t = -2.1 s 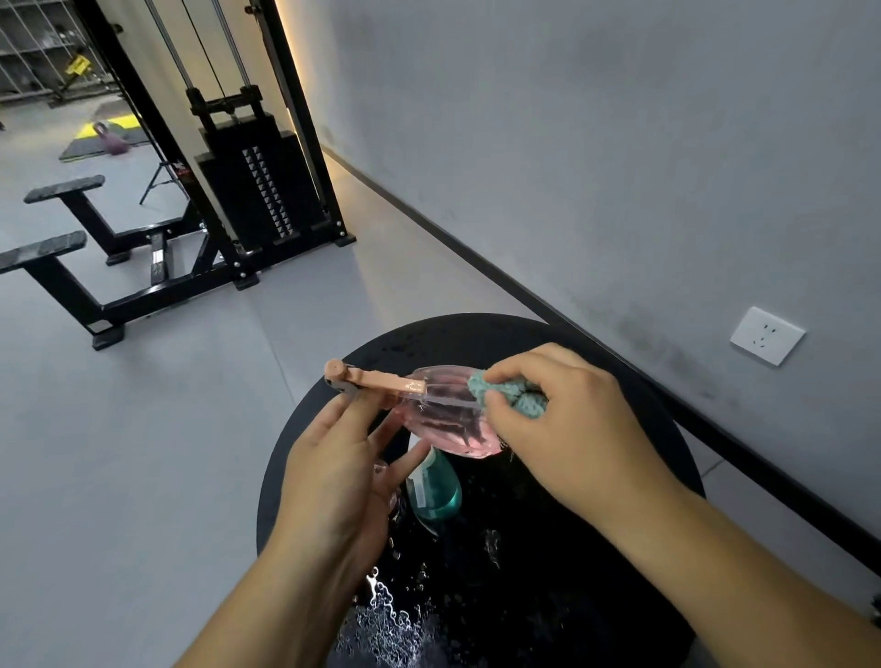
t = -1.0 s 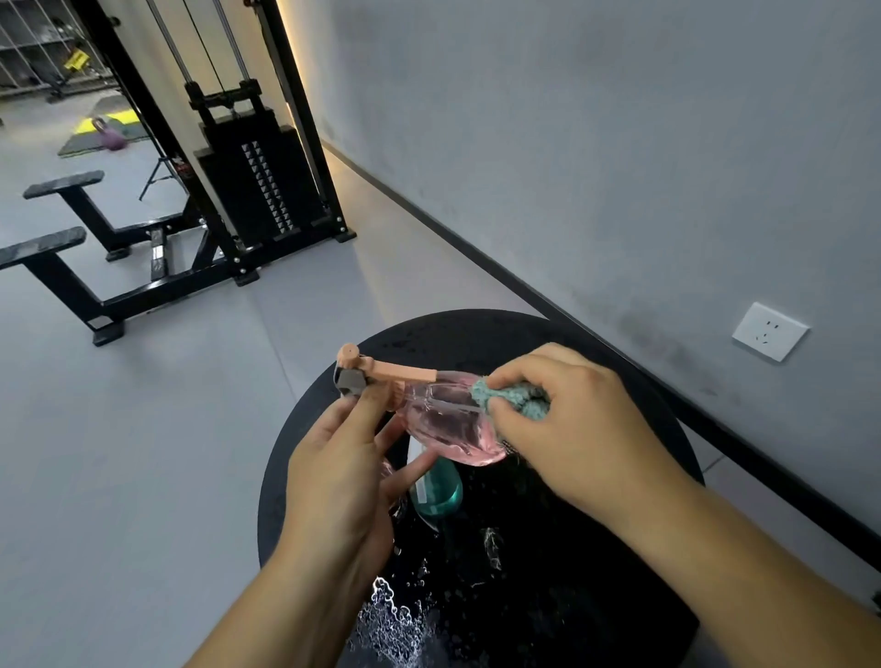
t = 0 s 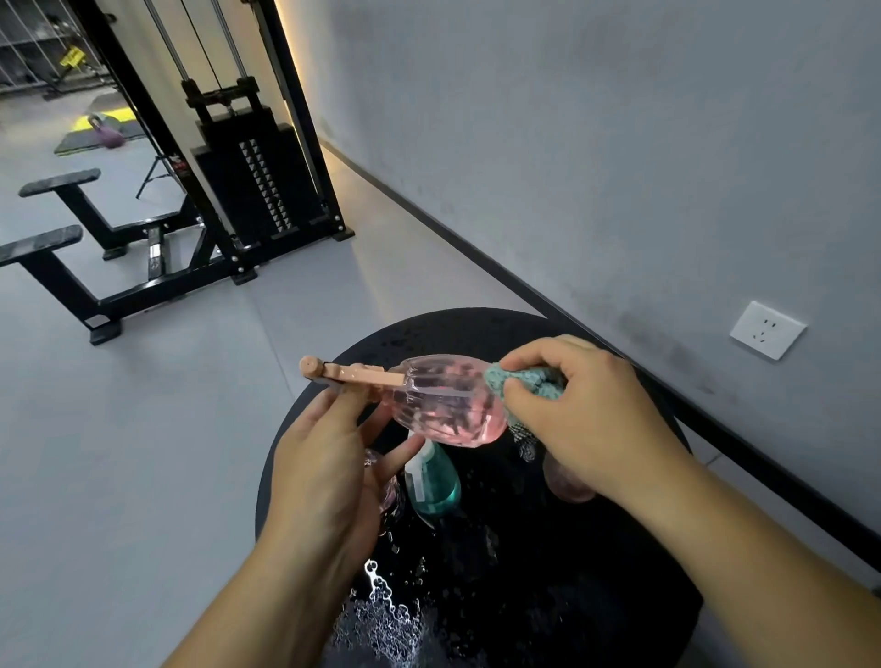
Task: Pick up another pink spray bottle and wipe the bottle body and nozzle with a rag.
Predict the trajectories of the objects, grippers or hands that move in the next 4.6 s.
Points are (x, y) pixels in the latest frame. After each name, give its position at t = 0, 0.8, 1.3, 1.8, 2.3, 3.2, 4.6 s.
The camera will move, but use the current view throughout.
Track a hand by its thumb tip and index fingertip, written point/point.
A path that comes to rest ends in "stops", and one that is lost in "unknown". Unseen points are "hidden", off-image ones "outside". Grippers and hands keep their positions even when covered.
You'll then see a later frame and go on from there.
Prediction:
pink spray bottle with gray and peach trigger: (424, 395) (439, 396) (447, 410) (452, 413) (455, 406) (429, 392) (418, 380)
teal rag: (523, 386) (514, 388) (502, 395) (514, 392) (520, 388) (504, 389) (525, 378)
left hand: (370, 369)/(387, 372) (389, 365)/(406, 369) (405, 374)/(427, 387) (421, 385)/(436, 381) (424, 383)/(437, 378) (374, 367)/(386, 376) (366, 346)/(377, 373)
right hand: (511, 383)/(500, 371) (502, 389)/(491, 378) (494, 388)/(479, 374) (502, 386)/(490, 379) (505, 377)/(499, 367) (508, 387)/(479, 365) (516, 380)/(492, 363)

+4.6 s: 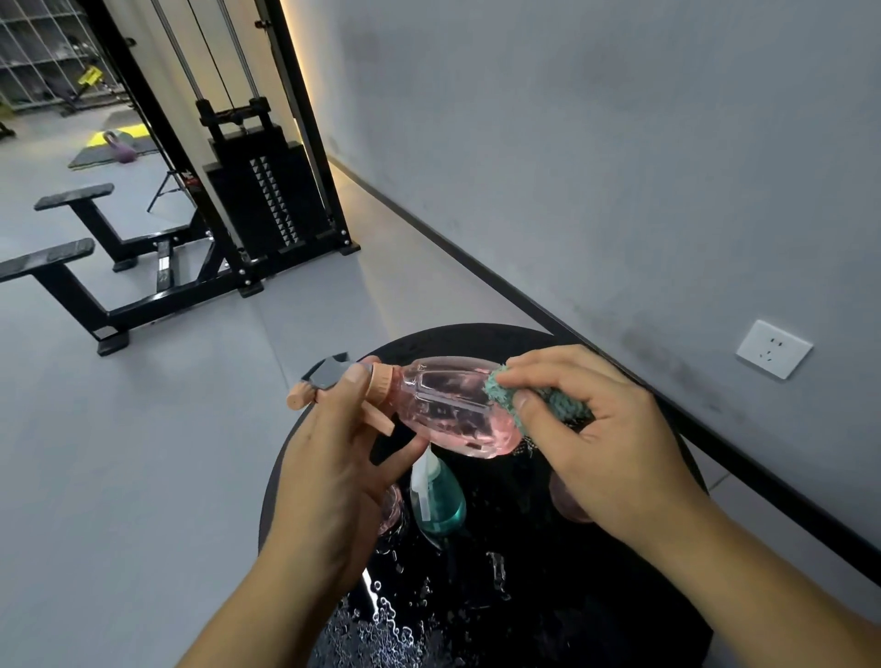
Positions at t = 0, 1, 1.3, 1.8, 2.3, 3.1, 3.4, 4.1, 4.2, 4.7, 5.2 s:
pink spray bottle with gray and peach trigger: (428, 401) (439, 420) (438, 419) (430, 419) (426, 415) (412, 402) (414, 403) (429, 408) (435, 415) (409, 407) (395, 407)
teal rag: (534, 399) (483, 409) (463, 405) (475, 415) (485, 418) (495, 409) (489, 407) (494, 411) (480, 413) (477, 408) (474, 422)
left hand: (378, 367)/(388, 394) (389, 384)/(433, 400) (386, 383)/(429, 397) (373, 383)/(417, 397) (372, 379)/(416, 395) (336, 372)/(379, 376) (341, 372)/(384, 378) (371, 374)/(418, 388) (379, 378)/(428, 392) (337, 368)/(380, 376) (346, 357)/(380, 380)
right hand: (525, 402)/(501, 385) (484, 414)/(465, 395) (483, 428)/(453, 392) (482, 436)/(459, 407) (488, 431)/(466, 410) (497, 425)/(473, 401) (492, 426)/(467, 403) (494, 422)/(469, 398) (485, 427)/(462, 403) (487, 430)/(464, 407) (474, 446)/(456, 437)

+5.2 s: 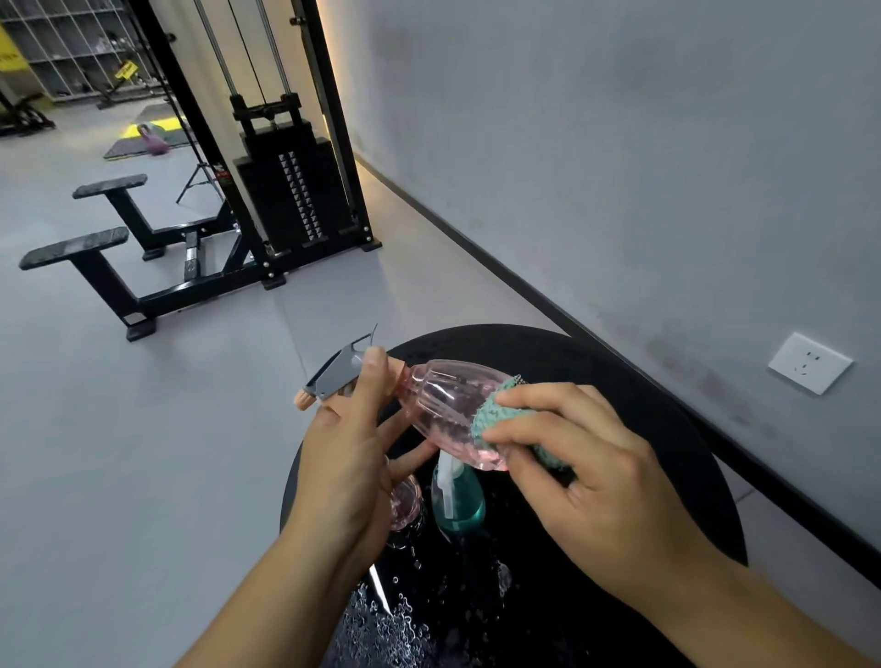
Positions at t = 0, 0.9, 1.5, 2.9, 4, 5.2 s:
pink spray bottle with gray and peach trigger: (431, 402) (423, 414) (451, 406) (461, 411) (448, 414) (458, 406)
teal rag: (511, 421) (495, 435) (525, 422) (501, 416) (502, 415) (526, 415)
left hand: (385, 350)/(416, 375) (382, 375)/(385, 399) (416, 366)/(419, 383) (440, 382)/(439, 389) (423, 394)/(431, 410) (418, 373)/(416, 382)
right hand: (510, 446)/(493, 435) (498, 468)/(481, 466) (531, 453)/(512, 444) (508, 453)/(487, 427) (511, 451)/(490, 424) (533, 437)/(513, 414)

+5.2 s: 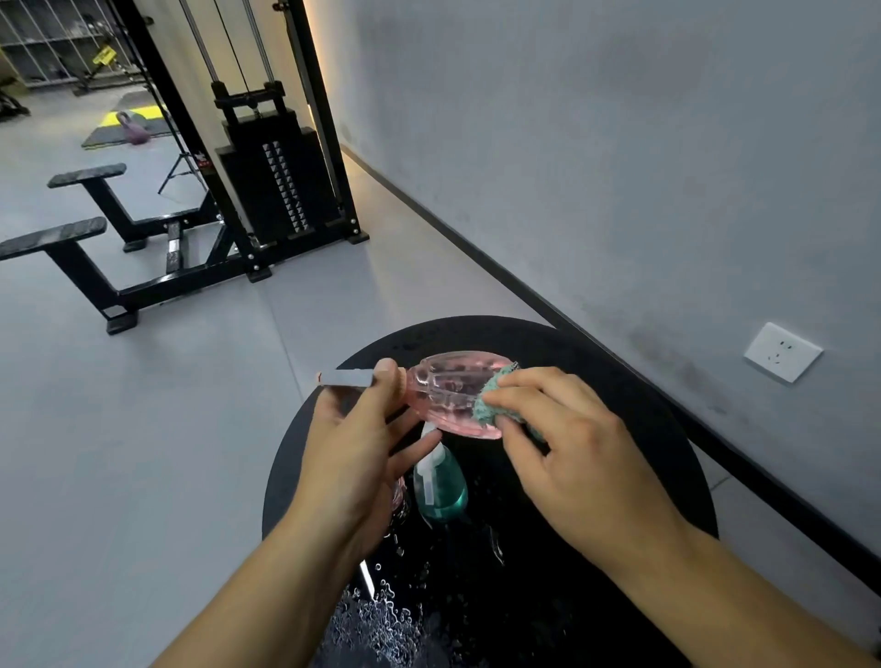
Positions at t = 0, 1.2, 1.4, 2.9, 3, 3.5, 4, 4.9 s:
teal rag: (501, 399) (483, 405) (513, 406) (524, 406) (521, 409) (495, 415) (505, 416) (497, 415)
left hand: (395, 359)/(394, 369) (404, 372)/(415, 380) (390, 366)/(406, 378) (382, 359)/(399, 368) (379, 357)/(394, 364) (410, 377)/(421, 371) (405, 373)/(416, 363) (375, 352)/(393, 347)
right hand: (507, 421)/(488, 399) (486, 436)/(466, 411) (510, 423)/(491, 399) (519, 408)/(502, 385) (513, 412)/(498, 390) (495, 417)/(476, 390) (505, 413)/(485, 391) (501, 424)/(478, 404)

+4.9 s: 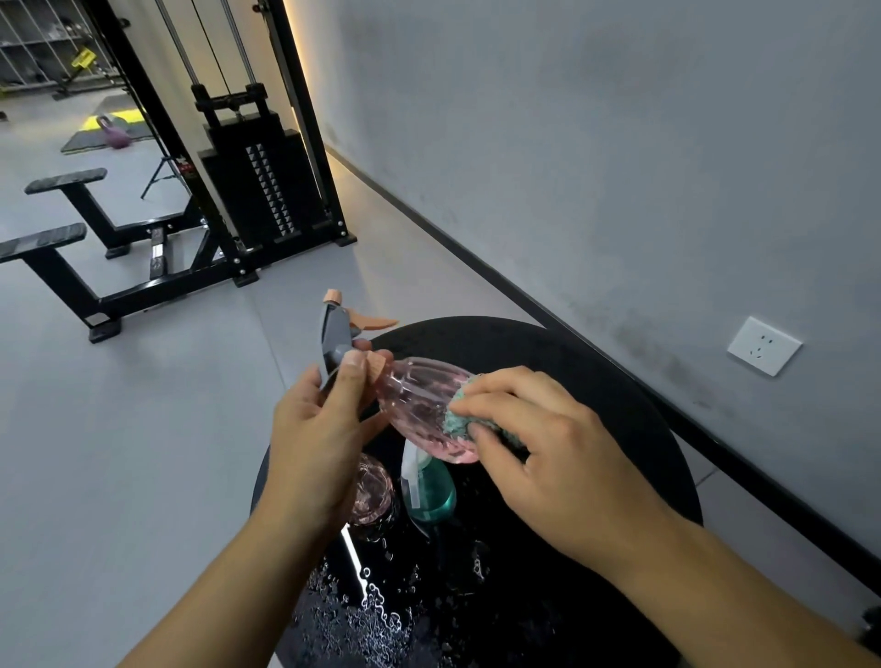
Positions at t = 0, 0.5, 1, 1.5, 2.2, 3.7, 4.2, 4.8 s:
pink spray bottle with gray and peach trigger: (407, 393) (390, 380) (399, 367) (384, 365) (383, 386) (428, 435) (433, 450) (424, 445)
teal rag: (476, 417) (434, 482) (436, 477) (438, 477) (493, 406) (476, 350) (464, 357) (455, 359)
left hand: (354, 356)/(373, 350) (320, 341)/(345, 333) (432, 388)/(386, 330) (405, 379)/(393, 349) (405, 414)/(387, 371) (455, 513)/(425, 391) (457, 524)/(428, 409) (450, 517)/(421, 409)
right hand: (481, 426)/(458, 407) (437, 493)/(414, 492) (440, 484)/(419, 481) (439, 491)/(418, 487) (494, 418)/(478, 408) (477, 363)/(462, 327) (488, 390)/(455, 335) (485, 389)/(444, 352)

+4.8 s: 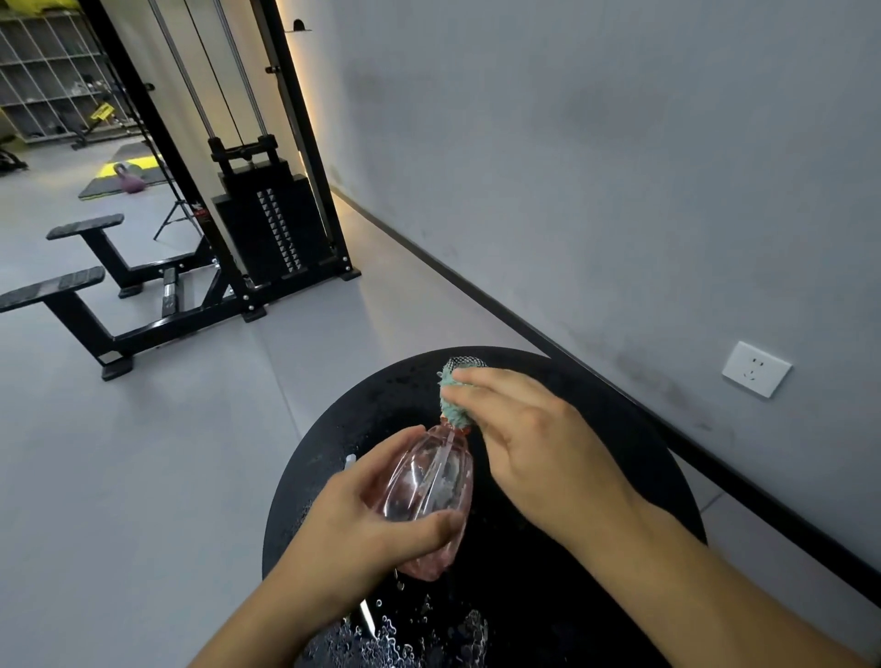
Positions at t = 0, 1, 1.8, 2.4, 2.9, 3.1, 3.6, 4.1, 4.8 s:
pink spray bottle with gray and peach trigger: (435, 471) (434, 474) (427, 457) (419, 448) (430, 449) (425, 441) (434, 440) (423, 430) (412, 432)
teal rag: (461, 391) (459, 402) (486, 385) (481, 416) (493, 411) (490, 424) (500, 409) (503, 399) (506, 392)
left hand: (461, 537)/(431, 438) (457, 546)/(433, 454) (445, 518)/(415, 434) (436, 508)/(409, 428) (448, 506)/(421, 427) (443, 487)/(412, 418) (453, 488)/(419, 419) (449, 494)/(412, 414) (418, 502)/(405, 408)
right hand: (489, 418)/(451, 385) (492, 427)/(453, 400) (521, 409)/(483, 380) (512, 436)/(469, 404) (521, 424)/(484, 397) (515, 434)/(479, 408) (525, 418)/(493, 391) (527, 405)/(499, 378) (529, 399)/(498, 369)

